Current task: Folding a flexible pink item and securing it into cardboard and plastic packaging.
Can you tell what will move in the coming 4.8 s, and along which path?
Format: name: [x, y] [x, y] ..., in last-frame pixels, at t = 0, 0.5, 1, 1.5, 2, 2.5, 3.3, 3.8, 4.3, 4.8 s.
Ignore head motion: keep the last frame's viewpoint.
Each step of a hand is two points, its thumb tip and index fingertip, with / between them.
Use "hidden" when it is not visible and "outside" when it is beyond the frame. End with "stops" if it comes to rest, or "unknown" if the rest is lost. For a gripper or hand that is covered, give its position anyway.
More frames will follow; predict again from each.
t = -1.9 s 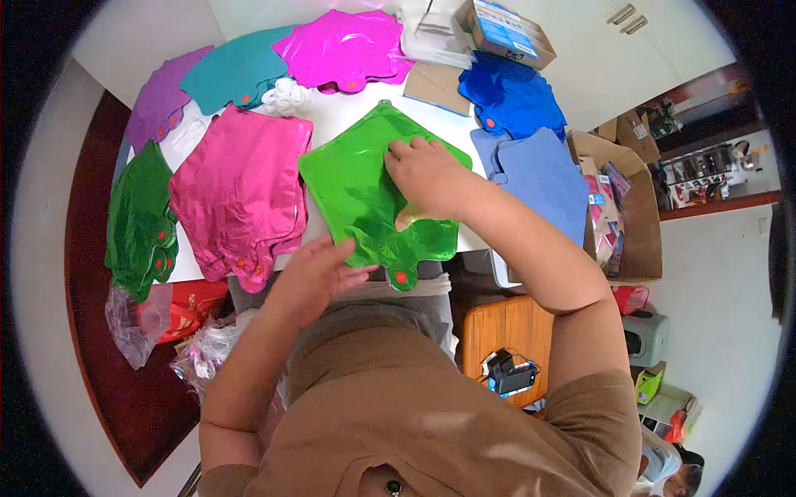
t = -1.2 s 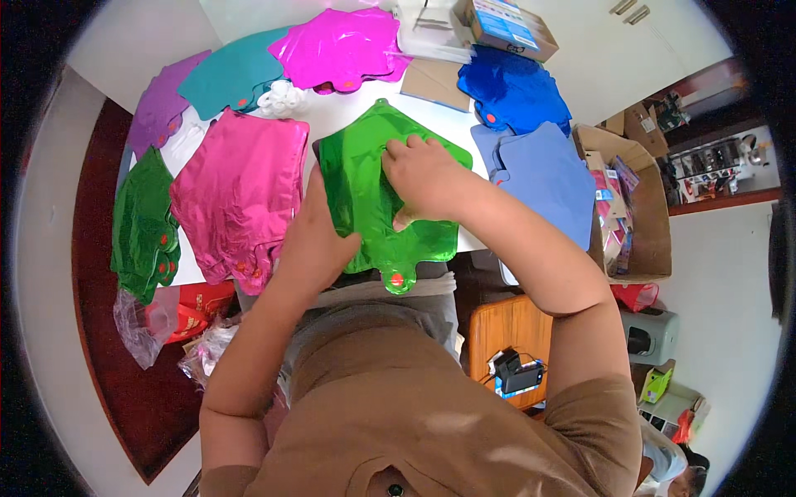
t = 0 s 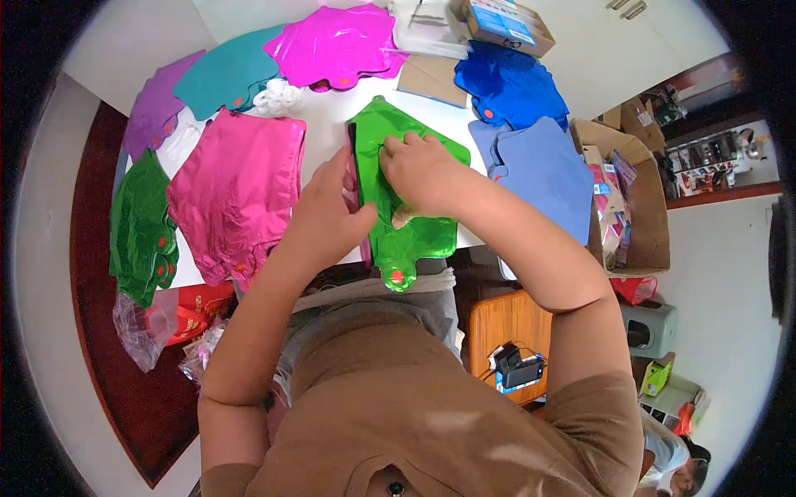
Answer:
left hand: [372, 207]/[350, 152] [374, 204]/[367, 154] [344, 193]/[327, 152] [358, 234]/[331, 164] [361, 222]/[326, 150] [352, 195]/[322, 134] [363, 217]/[330, 150] [378, 197]/[352, 140] [385, 198]/[366, 148] [362, 183]/[373, 160]
right hand: [406, 221]/[394, 160] [404, 221]/[398, 174] [406, 220]/[395, 162] [406, 219]/[396, 163] [406, 220]/[396, 161] [406, 221]/[397, 163] [406, 221]/[395, 160] [404, 221]/[398, 168] [408, 222]/[405, 176] [407, 220]/[397, 168]

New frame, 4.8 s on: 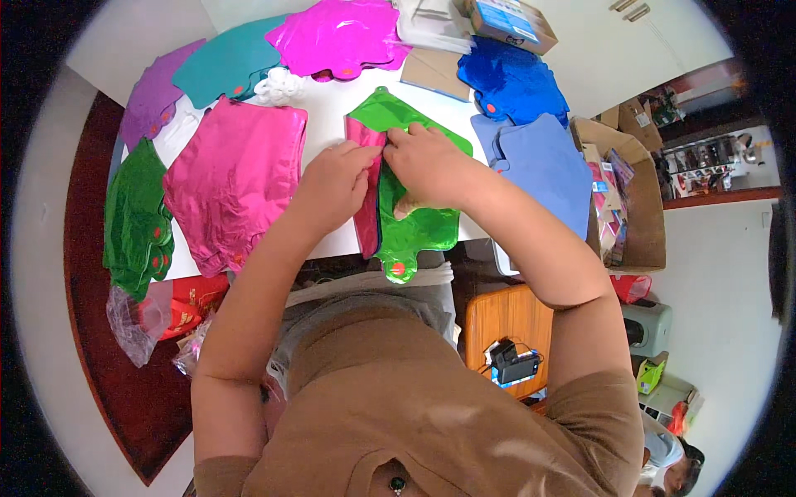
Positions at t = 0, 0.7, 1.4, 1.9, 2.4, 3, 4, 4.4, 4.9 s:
left hand: [364, 173]/[376, 151] [359, 176]/[369, 147] [363, 176]/[372, 147] [367, 179]/[375, 145] [370, 181]/[376, 144] [370, 182]/[373, 141] [366, 199]/[373, 139] [369, 205]/[372, 142] [370, 205]/[371, 142]

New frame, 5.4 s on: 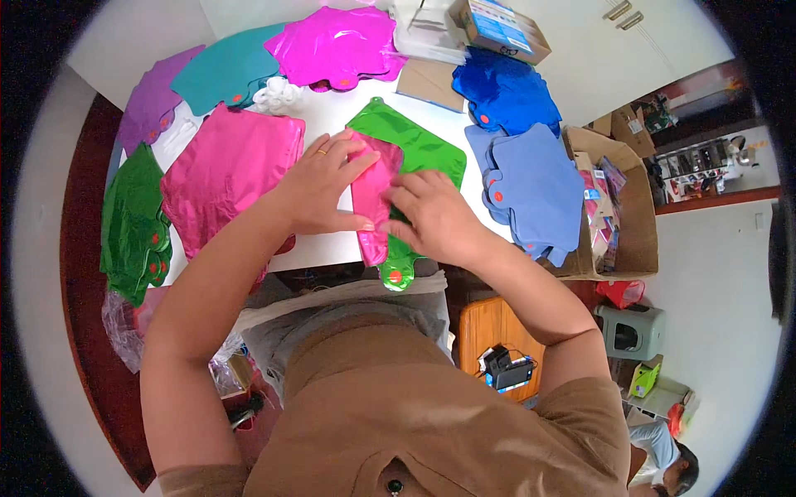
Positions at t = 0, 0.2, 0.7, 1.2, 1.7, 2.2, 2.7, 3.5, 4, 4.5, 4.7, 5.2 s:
left hand: [363, 223]/[373, 153] [364, 223]/[375, 152] [363, 225]/[376, 150] [362, 224]/[376, 149] [361, 225]/[377, 150] [364, 226]/[387, 160] [367, 227]/[383, 156] [368, 226]/[387, 157] [368, 228]/[388, 156] [370, 224]/[367, 123] [370, 225]/[365, 125] [366, 224]/[366, 132]
right hand: [391, 232]/[390, 193] [387, 210]/[390, 161] [404, 227]/[419, 176] [388, 285]/[368, 254] [438, 275]/[439, 285] [457, 182]/[437, 192] [421, 204]/[420, 184] [397, 190]/[411, 143] [435, 224]/[449, 185] [384, 209]/[389, 166] [379, 212]/[384, 168] [373, 203]/[375, 163]

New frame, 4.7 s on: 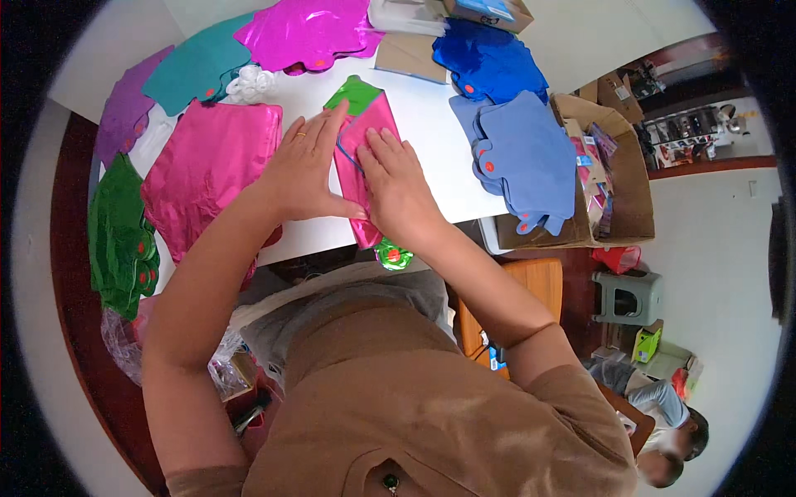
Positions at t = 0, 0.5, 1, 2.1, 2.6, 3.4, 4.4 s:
left hand: [357, 206]/[343, 104] [354, 206]/[345, 111] [353, 206]/[355, 125] unknown
right hand: [366, 192]/[367, 147] [359, 183]/[357, 142] [359, 182]/[355, 141] [389, 220]/[386, 156] [392, 205]/[384, 149] [370, 185]/[370, 122] [370, 193]/[373, 115]

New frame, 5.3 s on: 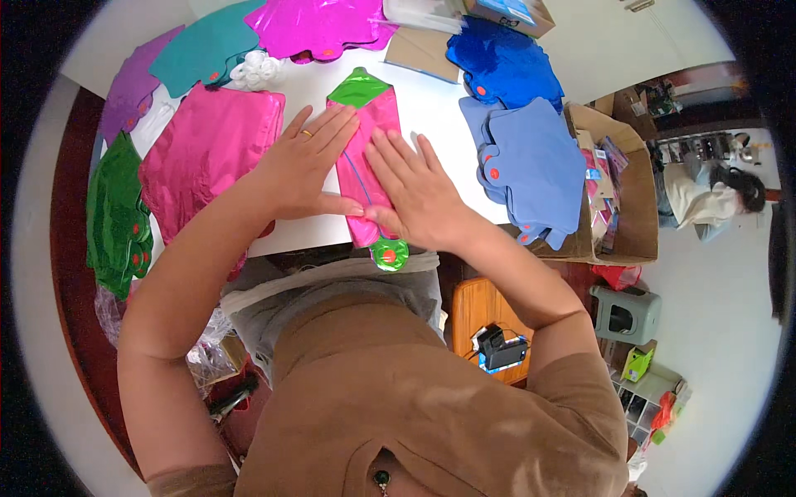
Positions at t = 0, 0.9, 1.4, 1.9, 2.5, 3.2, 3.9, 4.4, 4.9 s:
green and pink foil balloon stack: [371, 165] [373, 166] [372, 165] [374, 166] [376, 165] [381, 154] [381, 170] [385, 180] [393, 181]
right hand: [370, 211]/[377, 147] [381, 142]/[376, 103] [372, 213]/[375, 149] [419, 250]/[406, 221] [381, 140]/[382, 145] [399, 160]/[390, 155] [410, 185]/[395, 186] [409, 201]/[394, 201] [410, 201]/[396, 199]

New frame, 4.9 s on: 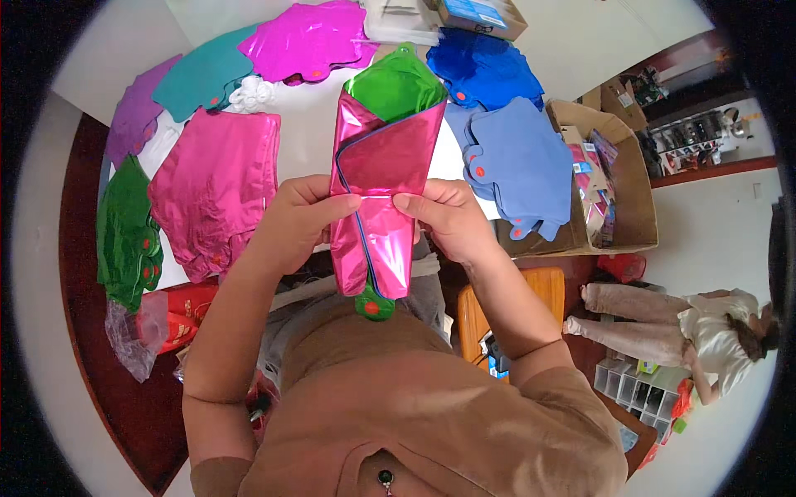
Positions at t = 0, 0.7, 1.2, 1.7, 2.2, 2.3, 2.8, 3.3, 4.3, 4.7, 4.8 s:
green and pink foil balloon stack: [382, 184] [384, 185] [384, 185] [389, 189] [396, 233] [401, 240] [405, 236] [394, 241] [373, 221] stops
left hand: [354, 198]/[365, 190] [357, 193]/[370, 192] [356, 191]/[368, 184] [356, 189]/[367, 181] [344, 191]/[365, 180] [345, 191]/[370, 183] [343, 179]/[369, 154] [369, 222]/[381, 207] [357, 222]/[359, 188] [351, 212]/[366, 196] [350, 219]/[370, 205]
right hand: [399, 201]/[386, 201] [403, 193]/[388, 189] [407, 190]/[390, 180] [412, 187]/[399, 190] [422, 188]/[410, 177] [419, 186]/[408, 176] [420, 189]/[412, 184] [420, 177]/[395, 164] [409, 200]/[396, 203] [415, 228]/[416, 179] [413, 223]/[408, 184]

